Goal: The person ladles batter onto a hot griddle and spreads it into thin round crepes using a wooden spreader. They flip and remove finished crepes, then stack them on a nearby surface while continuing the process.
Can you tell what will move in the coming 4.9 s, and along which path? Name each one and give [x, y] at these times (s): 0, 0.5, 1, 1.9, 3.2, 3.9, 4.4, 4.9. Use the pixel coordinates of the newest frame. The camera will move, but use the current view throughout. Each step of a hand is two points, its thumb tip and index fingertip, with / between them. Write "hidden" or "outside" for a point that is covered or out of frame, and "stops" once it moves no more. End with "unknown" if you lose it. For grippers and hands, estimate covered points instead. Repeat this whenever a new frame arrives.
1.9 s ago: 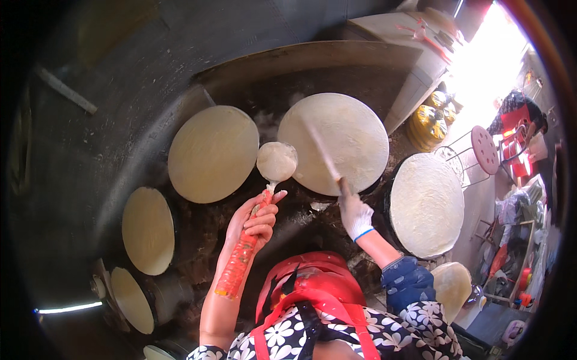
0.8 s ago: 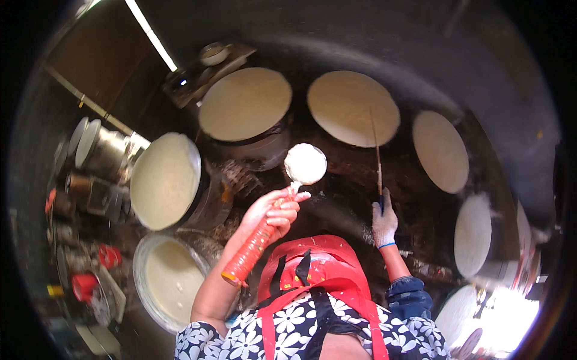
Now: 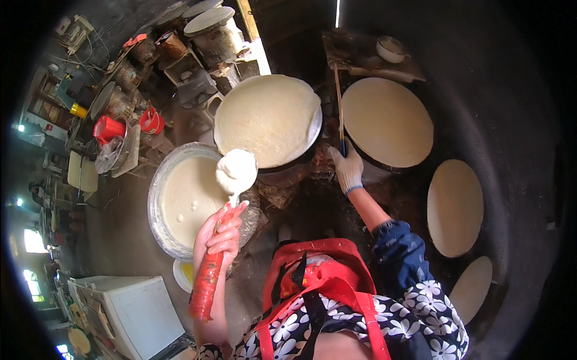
metal ladle with red handle: [225, 216] [172, 202] [179, 172] [331, 249] [323, 257] [282, 118] [272, 109] [264, 106]
long wooden spreader: [340, 112] [320, 80] [350, 57] outside [350, 320] [318, 132] [297, 124] [299, 119]
thin round crepe: [267, 121] [265, 122] [256, 111] outside outside hidden hidden hidden
left hand: [221, 210]/[245, 203] [168, 196]/[183, 192] [177, 168]/[196, 168] [336, 239]/[341, 259] [331, 250]/[340, 270] [288, 111]/[289, 117] [275, 109]/[275, 101] [265, 109]/[266, 97]
right hand: [331, 149]/[347, 138] [307, 111]/[327, 101] [321, 116]/[345, 104] outside [314, 335]/[328, 341] [306, 180]/[321, 169] [288, 163]/[301, 153] [292, 158]/[304, 147]

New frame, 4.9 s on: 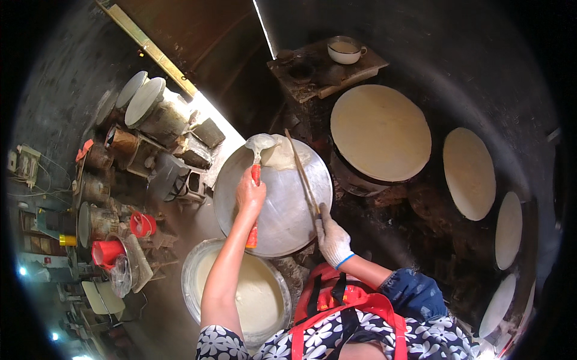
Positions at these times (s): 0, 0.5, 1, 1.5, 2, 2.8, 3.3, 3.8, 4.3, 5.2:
metal ladle with red handle: [255, 178] [236, 201] [224, 229] [230, 223] [252, 270] [288, 288] [260, 277] [257, 313] [264, 307] [272, 267]
long wooden spreader: [303, 177] [275, 184] [268, 171] [280, 173] [257, 186] [277, 228] [264, 238] [307, 213] [314, 205] [309, 156]
left hand: [259, 181]/[252, 167] [240, 205]/[233, 195] [231, 232]/[223, 225] [236, 223]/[228, 216] [259, 271]/[245, 264] [299, 290]/[286, 282] [269, 278]/[259, 266] [260, 311]/[262, 301] [271, 306]/[271, 297] [279, 266]/[277, 260]
right hand: [318, 223]/[323, 205] [298, 220]/[297, 201] [298, 199]/[296, 185] [317, 207]/[312, 189] [300, 194]/[286, 182] [326, 194]/[307, 194] [309, 258]/[299, 239] [339, 251]/[335, 231] [356, 237]/[351, 216] [341, 196]/[341, 175]

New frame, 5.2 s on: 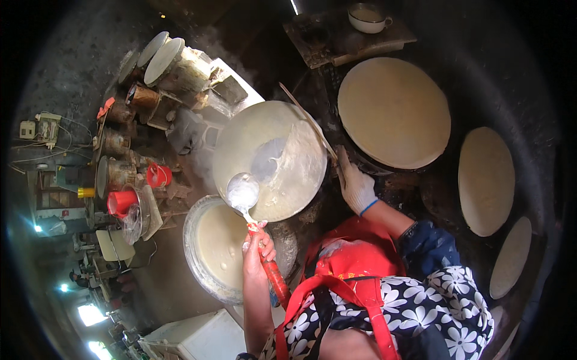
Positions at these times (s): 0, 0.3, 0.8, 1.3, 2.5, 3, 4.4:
metal ladle with red handle: [253, 229] [251, 226] [252, 242] [252, 241] [260, 233] [219, 217] [202, 252]
long wooden spreader: [311, 124] [284, 163] [277, 165] [267, 177] [272, 193] [276, 202] [234, 193]
left hand: [260, 230]/[261, 224] [257, 228]/[260, 218] [258, 242]/[264, 235] [260, 239]/[268, 233] [268, 228]/[271, 225] [218, 206]/[229, 197] [211, 249]/[204, 244]
right hand: [339, 171]/[342, 148] [307, 205]/[310, 181] [301, 204]/[304, 182] [306, 215]/[306, 192] [315, 229]/[307, 209] [323, 226]/[311, 205] [279, 219]/[262, 197]

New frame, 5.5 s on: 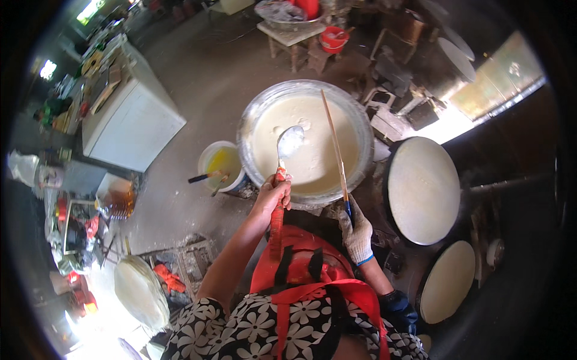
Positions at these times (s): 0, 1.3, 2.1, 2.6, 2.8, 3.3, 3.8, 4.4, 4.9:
metal ladle with red handle: [280, 180] [227, 177] stops
long wooden spreader: [337, 151] [290, 164] [304, 166] [307, 172] [310, 174] [312, 178] [310, 169] [339, 159] [336, 158]
yellow plastic scraper: [218, 162] [218, 162] [233, 171] [237, 169] [239, 176] [226, 189] [215, 179] [253, 128] [247, 134]
left hand: [288, 182]/[288, 176] [225, 172]/[222, 170] [224, 181]/[222, 179] [232, 174]/[234, 161] [232, 181]/[238, 172] [225, 187]/[231, 183] [212, 178]/[211, 178] [252, 133]/[251, 128] [251, 140]/[250, 147]
right hand: [343, 214]/[351, 199] [284, 213]/[292, 197] [295, 214]/[304, 200] [297, 217]/[306, 203] [299, 218]/[308, 204] [299, 221]/[310, 210] [304, 216]/[314, 201] [331, 210]/[344, 194] [329, 204]/[344, 194]

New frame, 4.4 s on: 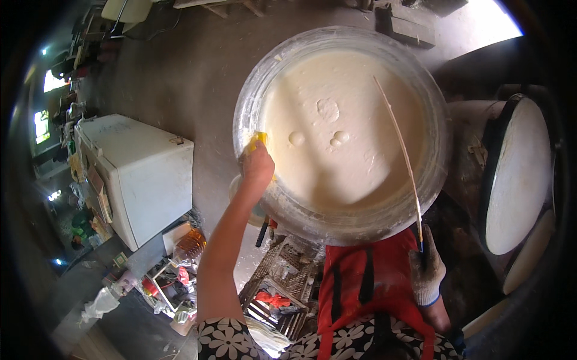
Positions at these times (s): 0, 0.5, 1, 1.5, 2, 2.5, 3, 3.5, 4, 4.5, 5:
long wooden spreader: [407, 157] [402, 159] [404, 155] [411, 162] [432, 171] [419, 179] [427, 174] [444, 167] [444, 161] [442, 161] [400, 157]
yellow plastic scraper: [261, 146] [261, 161] [275, 83] [379, 77] [399, 145] [295, 176] [309, 207] [403, 184] [370, 78] [343, 79] [268, 152]
left hand: [266, 153]/[260, 144] [271, 164]/[275, 170] [269, 100]/[267, 99] [359, 75]/[362, 72] [385, 140]/[383, 139] [278, 177]/[293, 165] [298, 200]/[305, 201] [396, 193]/[399, 186] [377, 82]/[372, 80] [329, 77]/[333, 71] [272, 157]/[267, 151]
right hand: [413, 253]/[428, 228] [411, 251]/[426, 225] [417, 243]/[430, 218] [412, 254]/[425, 234] [415, 264]/[434, 242] [404, 268]/[424, 246] [408, 262]/[426, 240] [427, 257]/[445, 235] [434, 251]/[453, 229] [434, 252]/[453, 230] [411, 252]/[426, 226]

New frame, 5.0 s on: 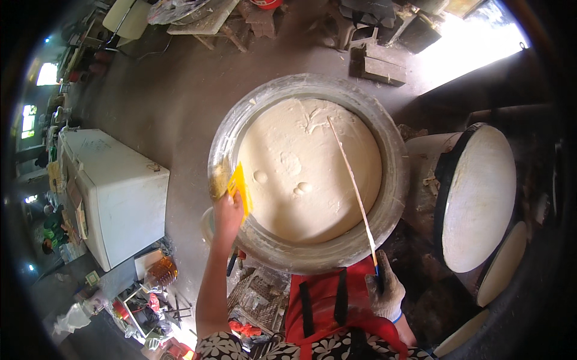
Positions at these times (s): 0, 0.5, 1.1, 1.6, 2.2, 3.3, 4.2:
long wooden spreader: [357, 193] [358, 190] [357, 195] [345, 195] [301, 214] [303, 205] [405, 198]
yellow plastic scraper: [238, 188] [260, 117] [306, 122] [257, 237] [217, 231] hidden hidden
left hand: [241, 193]/[237, 188] [256, 133]/[254, 123] [306, 130]/[310, 119] [252, 247]/[250, 231] [214, 237]/[211, 234] [220, 222]/[226, 219] [319, 235]/[321, 232]
right hand: [371, 278]/[383, 254] [369, 272]/[381, 247] [360, 279]/[374, 258] [346, 280]/[357, 259] [312, 287]/[319, 269] [318, 283]/[326, 261] [386, 282]/[403, 262]

